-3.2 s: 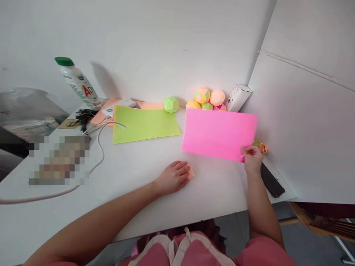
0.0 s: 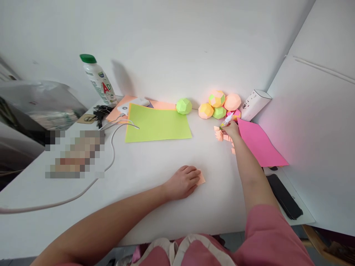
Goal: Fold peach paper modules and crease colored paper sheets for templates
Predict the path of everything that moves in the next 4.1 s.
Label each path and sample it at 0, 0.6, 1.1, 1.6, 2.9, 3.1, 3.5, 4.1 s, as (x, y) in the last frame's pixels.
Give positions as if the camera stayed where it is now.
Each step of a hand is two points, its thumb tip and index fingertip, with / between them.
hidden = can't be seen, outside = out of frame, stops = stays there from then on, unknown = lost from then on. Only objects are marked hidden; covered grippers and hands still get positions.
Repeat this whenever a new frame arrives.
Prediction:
lime green paper sheet: (158, 124) (158, 124) (154, 123) (166, 135) (202, 191) (203, 187) (203, 182) (198, 183)
small creased peach paper square: (199, 178) (199, 178) (196, 175) (198, 184) (143, 164) stops
thin red pen refill: hidden hidden (181, 131) (202, 146) (221, 226) (212, 201) (219, 187) (219, 179)
left hand: (196, 184)/(199, 182) (196, 183)/(195, 180) (196, 182)/(194, 178) (199, 199)/(195, 184) (175, 208)/(179, 209) (181, 192)/(169, 200) (180, 184)/(179, 169) (184, 209)/(187, 186)
right hand: (221, 127)/(225, 123) (201, 130)/(199, 128) (180, 134)/(183, 138) (195, 146)/(196, 150) (208, 220)/(203, 209) (201, 198)/(197, 188) (210, 182)/(209, 175) (208, 178)/(210, 176)

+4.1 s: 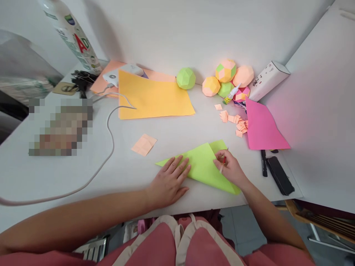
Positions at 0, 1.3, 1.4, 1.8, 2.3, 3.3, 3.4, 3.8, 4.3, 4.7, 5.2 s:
lime green paper sheet: (204, 166) (197, 155) (196, 155) (194, 155) (192, 155) (189, 153) (189, 153) (188, 153) (188, 153) (190, 152) (197, 154)
thin red pen refill: (224, 161) (215, 153) (214, 153) (214, 153) (214, 153) (213, 153) (214, 153) (215, 153) (214, 153) stops
left hand: (188, 188)/(191, 167) (186, 189)/(185, 168) (186, 189)/(185, 168) (185, 190)/(185, 168) (185, 189)/(185, 168) (184, 188)/(185, 167) (184, 188)/(185, 167) (184, 187)/(182, 166) (185, 189)/(181, 167) (184, 189)/(179, 165) (183, 188)/(178, 165)
right hand: (213, 160)/(215, 158) (207, 151)/(206, 151) (207, 151)/(205, 151) (206, 151)/(205, 151) (206, 152)/(205, 151) (206, 151)/(204, 151) (207, 152)/(204, 151) (207, 152)/(205, 151) (206, 151)/(204, 151) (206, 151)/(203, 150) (207, 151)/(203, 147)

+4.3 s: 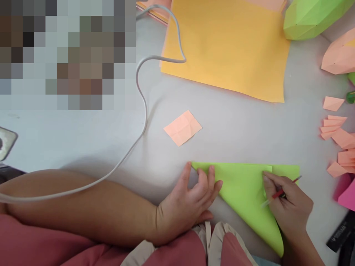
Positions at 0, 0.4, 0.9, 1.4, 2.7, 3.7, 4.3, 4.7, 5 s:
thin red pen refill: (281, 192) (281, 192) (276, 194) (276, 194) (273, 195) (272, 194) (274, 193) stops
left hand: (213, 213)/(219, 182) (211, 211)/(219, 180) (210, 209)/(218, 181) (213, 209)/(219, 181) (213, 209)/(218, 181) (213, 208)/(217, 180) (208, 205)/(206, 174) (206, 205)/(198, 171) (206, 204)/(193, 169)
right hand: (265, 178)/(262, 175) (266, 178)/(262, 174) (268, 180)/(264, 170) (268, 180)/(265, 171) (270, 182)/(263, 171) (273, 183)/(264, 172) (271, 181)/(264, 171) stops

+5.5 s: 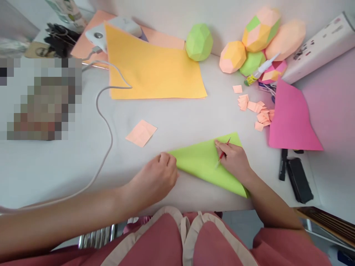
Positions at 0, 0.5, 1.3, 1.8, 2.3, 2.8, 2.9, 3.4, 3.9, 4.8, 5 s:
lime green paper sheet: (209, 160) (208, 161) (209, 162) (209, 161) (209, 161) (209, 161) (209, 161) (211, 162) stops
thin red pen refill: (223, 153) (221, 154) (220, 153) (220, 153) (220, 153) (221, 153) (221, 152) (236, 160) (215, 174) (257, 204) (221, 176)
left hand: (170, 172)/(166, 168) (181, 154)/(171, 156) (198, 166)/(191, 169) (201, 175)/(202, 167) (213, 182)/(206, 162) (212, 182)/(213, 154) (212, 180)/(214, 152) (209, 178)/(212, 152) stops
right hand: (219, 147)/(214, 144) (220, 148)/(213, 145) (219, 148)/(212, 143) (220, 149)/(212, 143) (221, 150)/(212, 143) (219, 147)/(212, 142) (219, 146)/(212, 144) (225, 158)/(221, 146) (217, 173)/(215, 159) (248, 195)/(252, 179) (224, 168)/(219, 154)

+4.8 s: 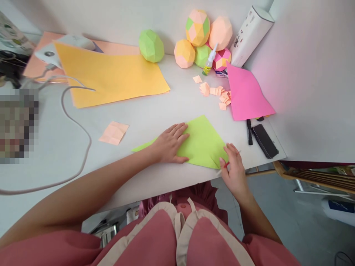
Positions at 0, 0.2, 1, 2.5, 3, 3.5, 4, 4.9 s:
lime green paper sheet: (189, 144) (188, 143) (185, 142) (188, 144) (180, 140) (178, 138) stops
thin red pen refill: (229, 163) (196, 150) (193, 146) (193, 186) (223, 176) (186, 158) (192, 159) (191, 113)
left hand: (187, 159)/(187, 134) (187, 158)/(188, 134) (144, 149)/(146, 130) (170, 146)/(173, 131) (161, 147)/(164, 127) (159, 144)/(164, 130) (173, 131)/(175, 129) (187, 149)/(178, 127)
right hand: (221, 159)/(220, 145) (196, 143)/(190, 133) (192, 140)/(186, 134) (186, 177)/(187, 176) (213, 165)/(209, 166) (181, 150)/(176, 144) (187, 153)/(181, 149) (178, 115)/(184, 117)

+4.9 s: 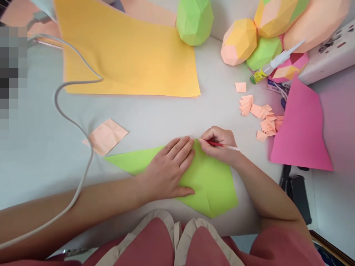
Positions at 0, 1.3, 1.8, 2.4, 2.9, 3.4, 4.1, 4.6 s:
lime green paper sheet: (189, 170) (188, 170) (184, 155) (179, 151) stops
thin red pen refill: (218, 145) (216, 144) (236, 135) (225, 178) (221, 220) (217, 217) (217, 216) (230, 200)
left hand: (196, 190)/(194, 152) (196, 189)/(193, 151) (184, 175)/(187, 140) (193, 185)/(187, 152) (192, 193)/(187, 150) stops
right hand: (200, 142)/(207, 145) (199, 142)/(205, 145) (217, 127)/(223, 132) (209, 172)/(214, 171) (203, 212)/(208, 218) (201, 210)/(205, 217) (200, 209)/(205, 216) (212, 194)/(215, 194)

